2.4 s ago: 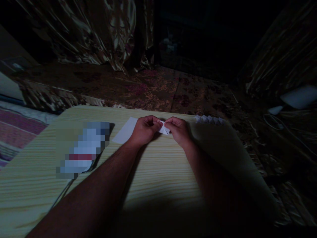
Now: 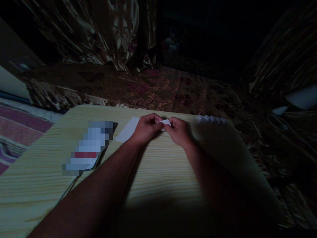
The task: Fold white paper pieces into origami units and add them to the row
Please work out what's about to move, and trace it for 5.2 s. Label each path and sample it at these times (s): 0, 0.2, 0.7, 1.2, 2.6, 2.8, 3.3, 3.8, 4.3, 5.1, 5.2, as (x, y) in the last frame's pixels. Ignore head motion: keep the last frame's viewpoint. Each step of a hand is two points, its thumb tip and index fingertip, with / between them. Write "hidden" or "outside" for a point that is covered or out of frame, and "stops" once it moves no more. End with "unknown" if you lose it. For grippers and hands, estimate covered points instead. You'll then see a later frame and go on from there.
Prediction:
small folded white paper: (165, 124) (165, 124) (167, 124) (166, 126) (164, 123) (164, 123) (161, 117) stops
right hand: (165, 125)/(165, 126) (164, 126)/(164, 127) (166, 125)/(167, 126) (167, 126)/(166, 125) (168, 121)/(169, 124) (170, 119)/(170, 121) (168, 120)/(171, 120) (168, 121)/(170, 121) (167, 123)/(166, 121) stops

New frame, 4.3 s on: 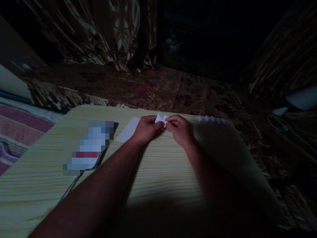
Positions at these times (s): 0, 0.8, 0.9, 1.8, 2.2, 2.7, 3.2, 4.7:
small folded white paper: (161, 119) (162, 118) (161, 119) (160, 118) (159, 121) (161, 125) (162, 127) (162, 128)
left hand: (165, 124)/(164, 126) (165, 121)/(164, 124) (165, 121)/(164, 124) (164, 121)/(161, 121) (165, 123)/(163, 116) (165, 124)/(163, 119) stops

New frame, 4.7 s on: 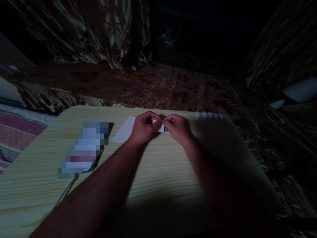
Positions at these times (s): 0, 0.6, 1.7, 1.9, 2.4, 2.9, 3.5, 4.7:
small folded white paper: (159, 126) (159, 124) (159, 124) (159, 124) (159, 123) (156, 118) (158, 117) (162, 118)
left hand: (162, 122)/(160, 119) (162, 123)/(159, 124) (163, 124)/(161, 123) (163, 124)/(160, 124) (162, 123)/(160, 123) (162, 122)/(157, 115) (161, 122)/(156, 114) (165, 127)/(164, 127)

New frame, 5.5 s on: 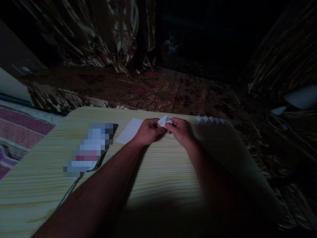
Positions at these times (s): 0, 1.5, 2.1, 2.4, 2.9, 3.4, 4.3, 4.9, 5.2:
left hand: (167, 130)/(164, 130) (163, 124)/(161, 116) (162, 125)/(160, 112) (162, 123)/(162, 115) (165, 123)/(164, 121) (164, 124)/(165, 122) (160, 118)/(160, 115) (163, 122)/(161, 116) (163, 123)/(162, 117)
right hand: (166, 125)/(167, 127) (167, 124)/(169, 121) (165, 128)/(163, 121) (168, 121)/(167, 120) (167, 123)/(169, 122) (167, 123)/(168, 124) (170, 122)/(173, 122) (168, 123)/(169, 118) (167, 123)/(169, 120)

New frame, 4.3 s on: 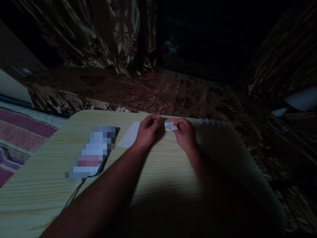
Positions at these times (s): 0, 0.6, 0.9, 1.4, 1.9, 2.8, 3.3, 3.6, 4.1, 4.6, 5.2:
small folded white paper: (170, 126) (165, 127) (166, 129) (166, 129) (168, 126) (166, 124) (166, 129) (166, 130) (166, 131) (166, 132) (164, 130)
left hand: (162, 122)/(162, 119) (165, 126)/(162, 119) (166, 127)/(164, 121) (168, 131)/(167, 122) (168, 131)/(165, 120) (164, 126)/(162, 119) (166, 127)/(165, 125) stops
right hand: (172, 126)/(175, 125) (170, 127)/(171, 122) (169, 127)/(171, 123) (170, 126)/(172, 124) (172, 125)/(175, 123) (169, 126)/(168, 124) (168, 127)/(168, 128) (169, 128)/(167, 127) (168, 128)/(167, 126) (169, 128)/(168, 129) (168, 128)/(168, 126)

